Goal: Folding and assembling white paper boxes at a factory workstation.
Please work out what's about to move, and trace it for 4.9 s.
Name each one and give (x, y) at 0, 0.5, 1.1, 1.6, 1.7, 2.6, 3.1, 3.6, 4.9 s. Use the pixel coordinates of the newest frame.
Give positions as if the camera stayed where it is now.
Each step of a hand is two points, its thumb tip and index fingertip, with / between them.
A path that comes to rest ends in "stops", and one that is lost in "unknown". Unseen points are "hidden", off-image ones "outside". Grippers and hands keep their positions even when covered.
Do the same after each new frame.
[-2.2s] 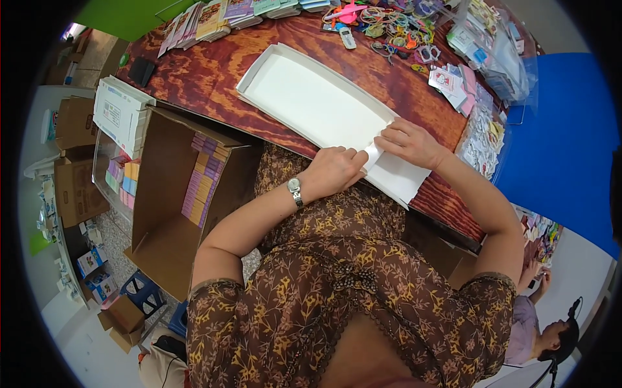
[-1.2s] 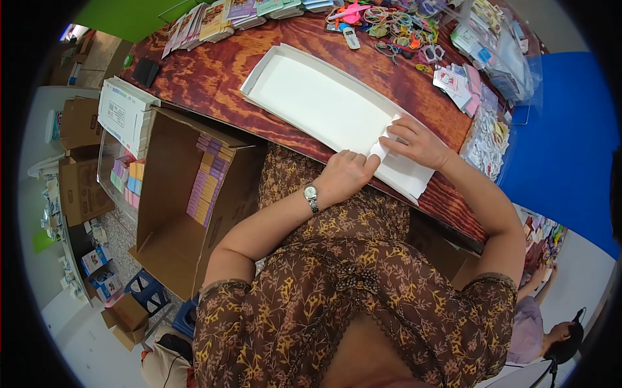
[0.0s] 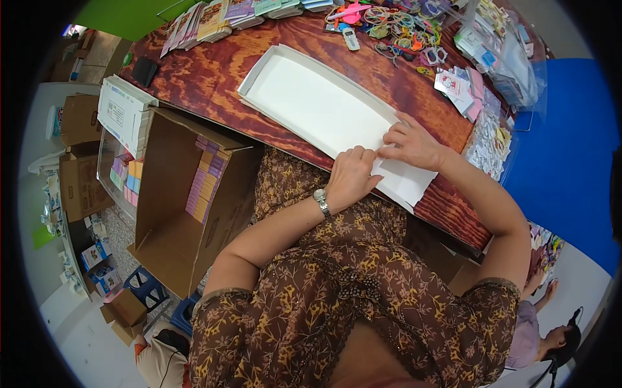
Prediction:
white paper box: (318, 108) (316, 107) (315, 109) (314, 109) (314, 108) (317, 109) (318, 110) (320, 99) (325, 94)
left hand: (377, 176)/(372, 160) (379, 165)/(371, 136) (383, 153)/(384, 133) (365, 149)/(365, 132) (366, 159)/(366, 138) (387, 123)/(390, 149) (376, 164)/(367, 147) (366, 179)/(364, 166) (352, 170)/(350, 167)
right hand: (394, 153)/(384, 154) (397, 156)/(386, 154) (393, 157)/(391, 157) (389, 156)/(381, 159) (389, 156)/(381, 159) (395, 160)/(379, 158) (390, 162)/(381, 157) (383, 165)/(372, 155) (376, 172)/(369, 161)

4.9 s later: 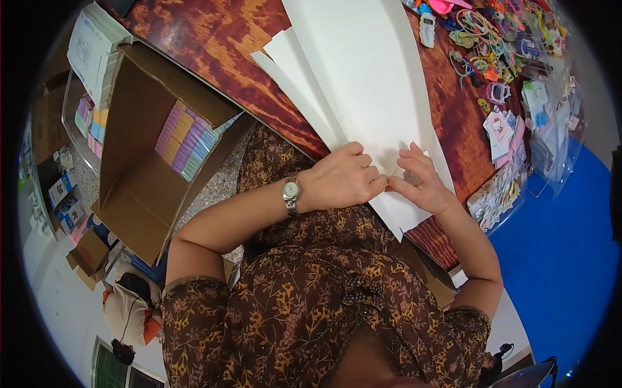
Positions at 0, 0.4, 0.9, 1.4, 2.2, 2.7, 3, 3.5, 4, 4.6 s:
white paper box: (364, 78) (362, 77) (365, 67) (373, 69) (374, 73) (377, 70) (378, 67) (375, 73) (385, 29) outside
left hand: (368, 186)/(367, 182) (366, 177)/(382, 169) (368, 183)/(378, 169) (371, 176)/(375, 166) (376, 175)/(373, 172) (378, 172)/(375, 170) (371, 168)/(374, 168) (377, 184)/(378, 186) (385, 200)/(399, 195) (383, 117)/(382, 97)
right hand: (389, 188)/(388, 182) (388, 182)/(387, 169) (390, 170)/(392, 159) (387, 171)/(386, 164) (415, 169)/(412, 163) (413, 163)/(413, 158) (410, 162)/(410, 154) (423, 166)/(426, 162) (436, 137)/(445, 126) (430, 111)/(441, 98)

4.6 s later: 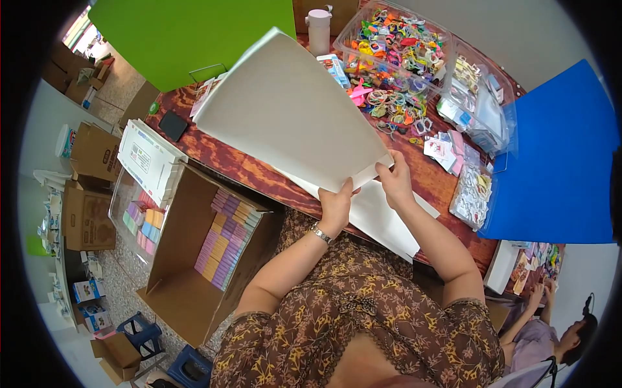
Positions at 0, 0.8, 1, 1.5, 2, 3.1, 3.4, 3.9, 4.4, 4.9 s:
white paper box: (306, 121) (328, 115) (352, 126) (315, 131) (292, 125) (468, 57) (476, 58) (478, 71) stops
white paper box: (367, 210) (367, 210) (367, 210) (367, 210) (367, 210) (367, 210) (367, 210) (367, 210) (354, 192) (356, 189)
left hand: (352, 179)/(347, 169) (349, 181)/(343, 172) (347, 180)/(343, 171) (341, 173)/(332, 160) (337, 170)/(332, 160) (349, 147)/(348, 135) (341, 180)/(341, 172) (336, 181)/(335, 171) (346, 219)/(349, 204) (341, 206)/(339, 190)
right hand: (377, 162)/(381, 152) (371, 159)/(376, 148) (369, 158)/(375, 144) (369, 158)/(373, 152) (367, 164)/(371, 160) (441, 96)/(448, 92) (456, 63)/(460, 71) (430, 65)/(427, 63) (381, 182)/(387, 171) (388, 170)/(392, 165)

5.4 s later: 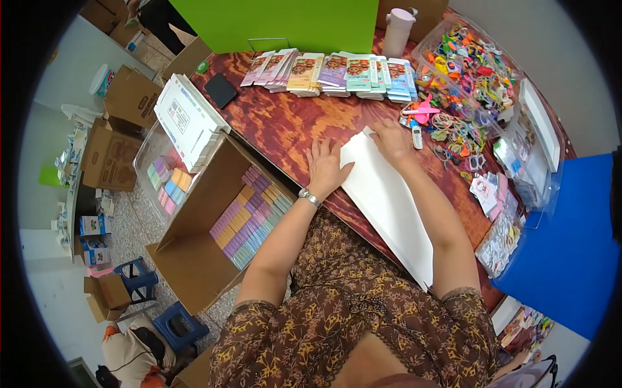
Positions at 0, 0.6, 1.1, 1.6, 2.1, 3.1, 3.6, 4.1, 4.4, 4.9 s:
left hand: (349, 165)/(334, 142) (347, 174)/(331, 149) (343, 165)/(312, 145) (342, 164)/(340, 161) (343, 158)/(332, 148) (354, 175)/(355, 171) (357, 165)/(350, 159) stops
right hand: (373, 135)/(374, 127) (375, 134)/(383, 126) (388, 122)/(389, 117) (385, 133)/(382, 129) (374, 137)/(373, 123) (383, 158)/(376, 155) (374, 152)/(370, 149) (372, 157)/(367, 153) (369, 158)/(366, 152) (367, 160)/(365, 155)

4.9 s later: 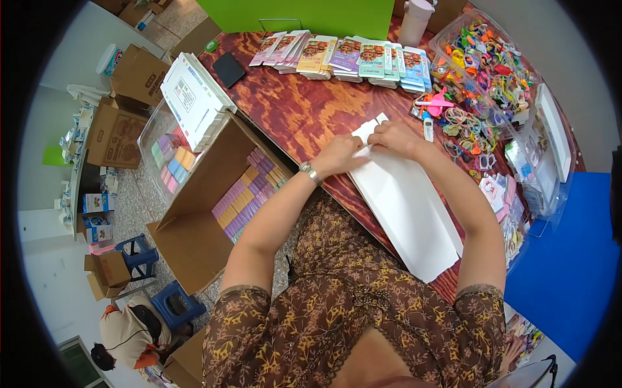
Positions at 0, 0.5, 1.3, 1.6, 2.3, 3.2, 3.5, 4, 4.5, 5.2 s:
left hand: (363, 159)/(358, 151) (353, 166)/(360, 156) (351, 159)/(355, 151) (351, 154)/(352, 150) (355, 166)/(356, 155) (359, 159)/(351, 154) (357, 159)/(352, 154) (352, 155)/(347, 151) (354, 154)/(350, 152) (346, 156)/(350, 154)
right hand: (377, 149)/(376, 143) (379, 147)/(375, 141) (375, 156)/(369, 145) (368, 155)/(361, 146) (367, 158)/(362, 152) (364, 157)/(364, 151) (363, 158)/(362, 153) (367, 153)/(368, 149) (371, 149)/(367, 146) (380, 144)/(379, 141)

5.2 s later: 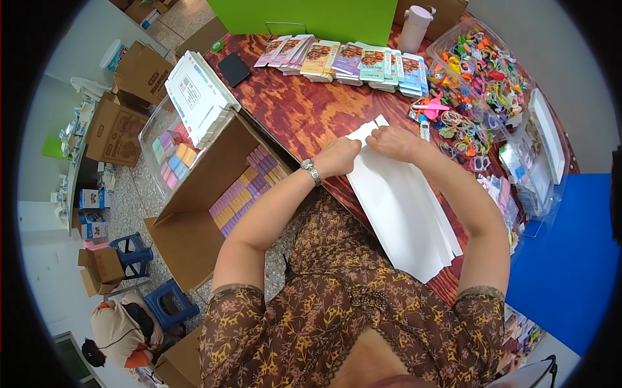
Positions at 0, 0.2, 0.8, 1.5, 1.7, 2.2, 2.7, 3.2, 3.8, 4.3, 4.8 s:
white paper box: (399, 206) (398, 204) (388, 182) (392, 191) (392, 192) (392, 192) (391, 192) (398, 184) (395, 178) (394, 168) (392, 170)
left hand: (345, 157)/(349, 155) (344, 155)/(350, 150) (334, 115)/(329, 123) (399, 253)/(404, 243) (396, 253)/(397, 246) (398, 245)/(402, 241) (396, 257)/(393, 250) (397, 258)/(402, 244) (398, 232)/(400, 226) (405, 245)/(406, 227) (406, 245)/(406, 232)
right hand: (377, 146)/(377, 142) (374, 145)/(374, 142) (426, 169)/(423, 152) (441, 237)/(446, 226) (441, 235)/(447, 224) (432, 244)/(431, 233) (443, 229)/(448, 220) (457, 222)/(457, 209) (444, 237)/(433, 228) (429, 228)/(424, 223) (427, 241)/(424, 222)

